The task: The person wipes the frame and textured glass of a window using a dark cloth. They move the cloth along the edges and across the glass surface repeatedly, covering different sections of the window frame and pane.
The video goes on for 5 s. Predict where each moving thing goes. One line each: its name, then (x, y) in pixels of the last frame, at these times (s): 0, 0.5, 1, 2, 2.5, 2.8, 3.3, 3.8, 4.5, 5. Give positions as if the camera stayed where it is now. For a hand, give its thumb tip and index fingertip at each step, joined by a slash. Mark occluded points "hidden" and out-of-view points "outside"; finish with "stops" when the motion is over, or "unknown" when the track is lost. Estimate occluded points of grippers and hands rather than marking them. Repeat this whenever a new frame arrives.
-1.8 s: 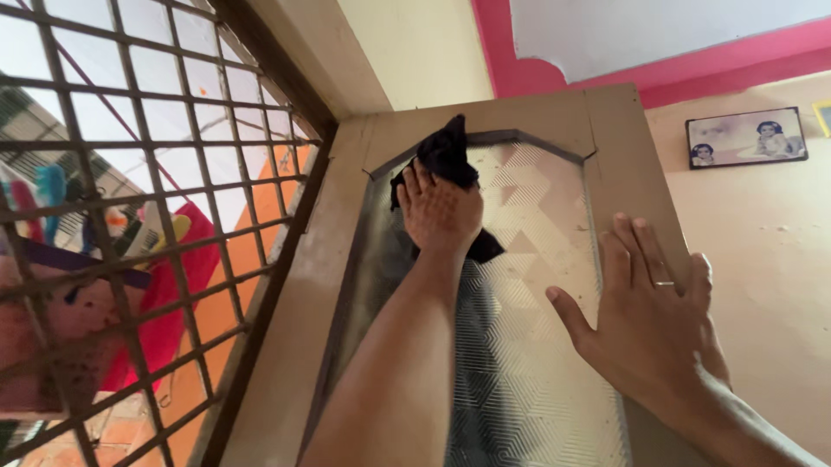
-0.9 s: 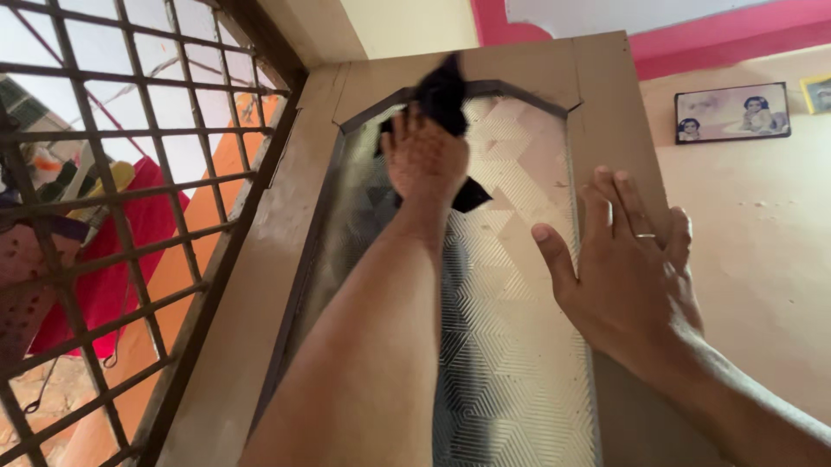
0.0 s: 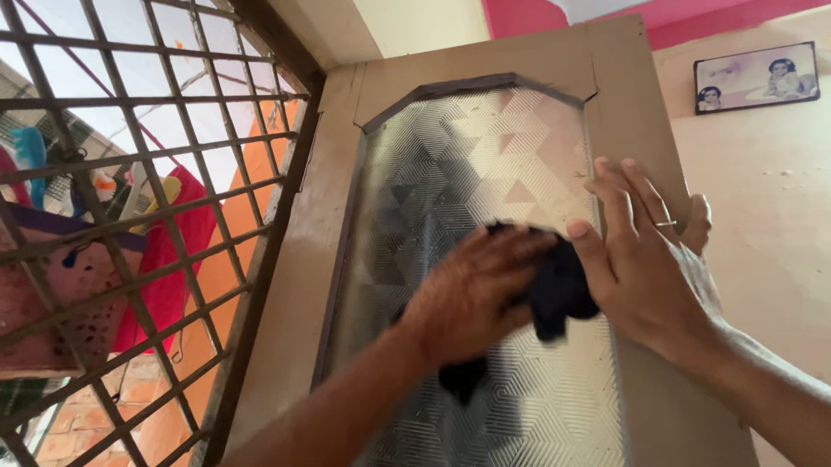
dark cloth: (545, 283) (454, 171) (447, 157) (405, 128) (561, 134) (562, 169) (401, 138) (534, 115) (550, 218) (404, 181)
left hand: (532, 314)/(536, 272) (469, 189)/(447, 156) (457, 170)/(433, 144) (425, 134)/(394, 111) (555, 159)/(544, 117) (556, 194)/(550, 151) (416, 148)/(388, 123) (542, 139)/(512, 101) (581, 258)/(566, 209) (421, 202)/(399, 169)
right hand: (572, 226)/(592, 187) (571, 232)/(596, 179) (553, 246)/(598, 179) (540, 241)/(582, 181) (543, 247)/(591, 179) (546, 253)/(597, 182) (548, 255)/(596, 185) (547, 257)/(599, 188) (534, 278)/(584, 188) (537, 278)/(562, 193)

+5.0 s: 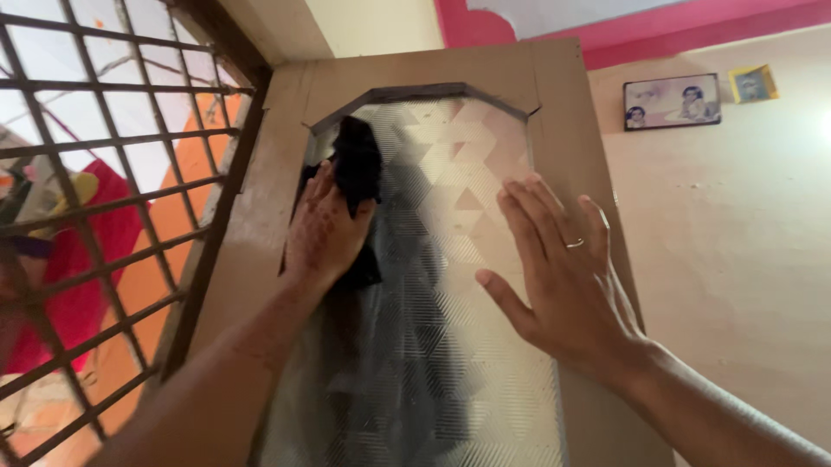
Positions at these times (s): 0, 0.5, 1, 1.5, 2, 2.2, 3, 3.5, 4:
dark cloth: (356, 175) (446, 346) (366, 263) (446, 248) (508, 352) (505, 333) (520, 406) (444, 375) (361, 362)
left hand: (374, 197)/(352, 162) (426, 387)/(437, 324) (373, 291)/(354, 234) (457, 272)/(441, 223) (507, 384)/(499, 330) (499, 360)/(500, 307) (497, 434)/(506, 374) (425, 406)/(434, 356) (362, 394)/(366, 336)
right hand: (483, 277)/(509, 194) (486, 296)/(498, 208) (499, 287)/(490, 233) (494, 283)/(505, 200) (502, 276)/(516, 200) (512, 261)/(525, 194) (523, 273)/(519, 215) (513, 268)/(502, 235) (515, 276)/(513, 240)

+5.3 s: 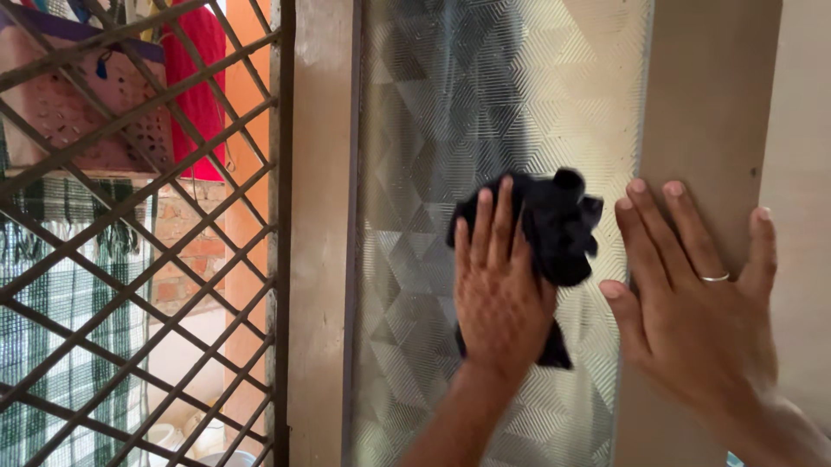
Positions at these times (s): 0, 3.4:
dark cloth: (545, 233) outside
left hand: (543, 261)/(523, 209) outside/(417, 454)

